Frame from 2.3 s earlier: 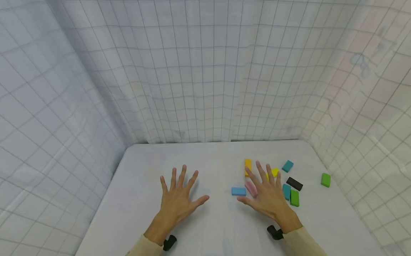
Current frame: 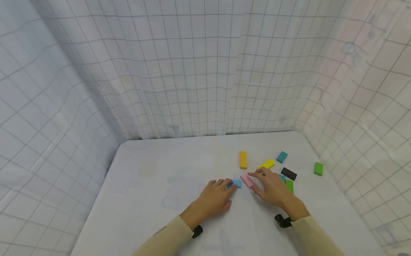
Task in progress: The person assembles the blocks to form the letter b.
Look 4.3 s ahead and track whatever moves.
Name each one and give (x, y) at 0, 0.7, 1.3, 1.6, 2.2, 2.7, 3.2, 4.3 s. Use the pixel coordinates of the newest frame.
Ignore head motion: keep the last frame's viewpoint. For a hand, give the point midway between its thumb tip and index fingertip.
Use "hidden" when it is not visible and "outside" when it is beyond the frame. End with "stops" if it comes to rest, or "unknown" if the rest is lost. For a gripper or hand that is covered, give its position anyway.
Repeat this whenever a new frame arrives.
light blue block: (235, 183) (228, 187) (219, 192) (215, 194) (211, 195) (209, 195) (210, 199) (211, 201)
left hand: (228, 193) (220, 194) (210, 198) (207, 201) (204, 199) (201, 199) (202, 202) (202, 206)

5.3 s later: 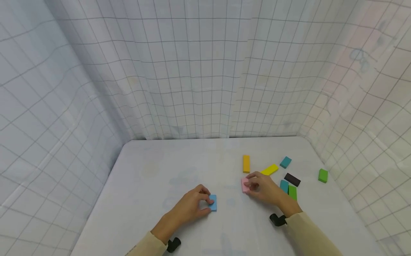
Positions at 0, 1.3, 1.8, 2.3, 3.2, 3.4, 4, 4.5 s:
pink block: (245, 186) (226, 183) (218, 184) (214, 185) stops
right hand: (239, 189) (220, 188) (213, 189) (208, 189) stops

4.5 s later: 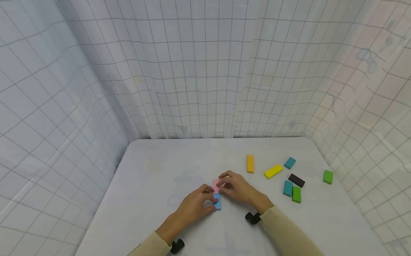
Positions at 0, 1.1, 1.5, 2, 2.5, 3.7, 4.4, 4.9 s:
right hand: (212, 189) (229, 176) (237, 169) (242, 165) (242, 165) (242, 166) (241, 166) (239, 167)

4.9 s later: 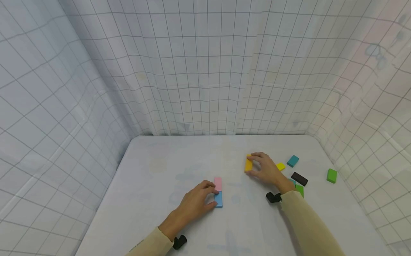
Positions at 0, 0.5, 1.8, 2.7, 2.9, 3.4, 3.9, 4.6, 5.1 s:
orange block: (249, 163) (243, 165) (228, 166) (222, 166) (220, 166) (219, 167) stops
right hand: (241, 165) (235, 167) (220, 169) (213, 169) stops

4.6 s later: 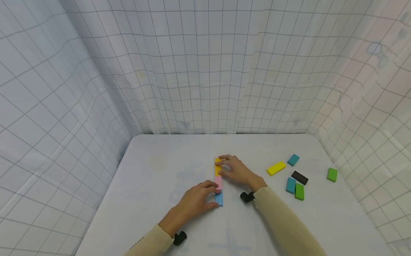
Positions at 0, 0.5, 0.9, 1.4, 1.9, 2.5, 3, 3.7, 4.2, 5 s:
right hand: (211, 169) (211, 170) (211, 170) (213, 170) (220, 171) (230, 173) (242, 171) (260, 168) (265, 169) (266, 171)

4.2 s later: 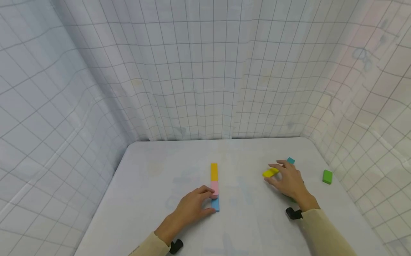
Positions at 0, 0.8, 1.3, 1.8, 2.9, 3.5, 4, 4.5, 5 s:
yellow block: (272, 171) (272, 171) (272, 172) (272, 172) (264, 169) (255, 166) (248, 164) (241, 164) (236, 162)
right hand: (261, 172) (262, 174) (261, 174) (261, 174) (255, 171) (246, 168) (240, 167) (233, 166) (228, 165)

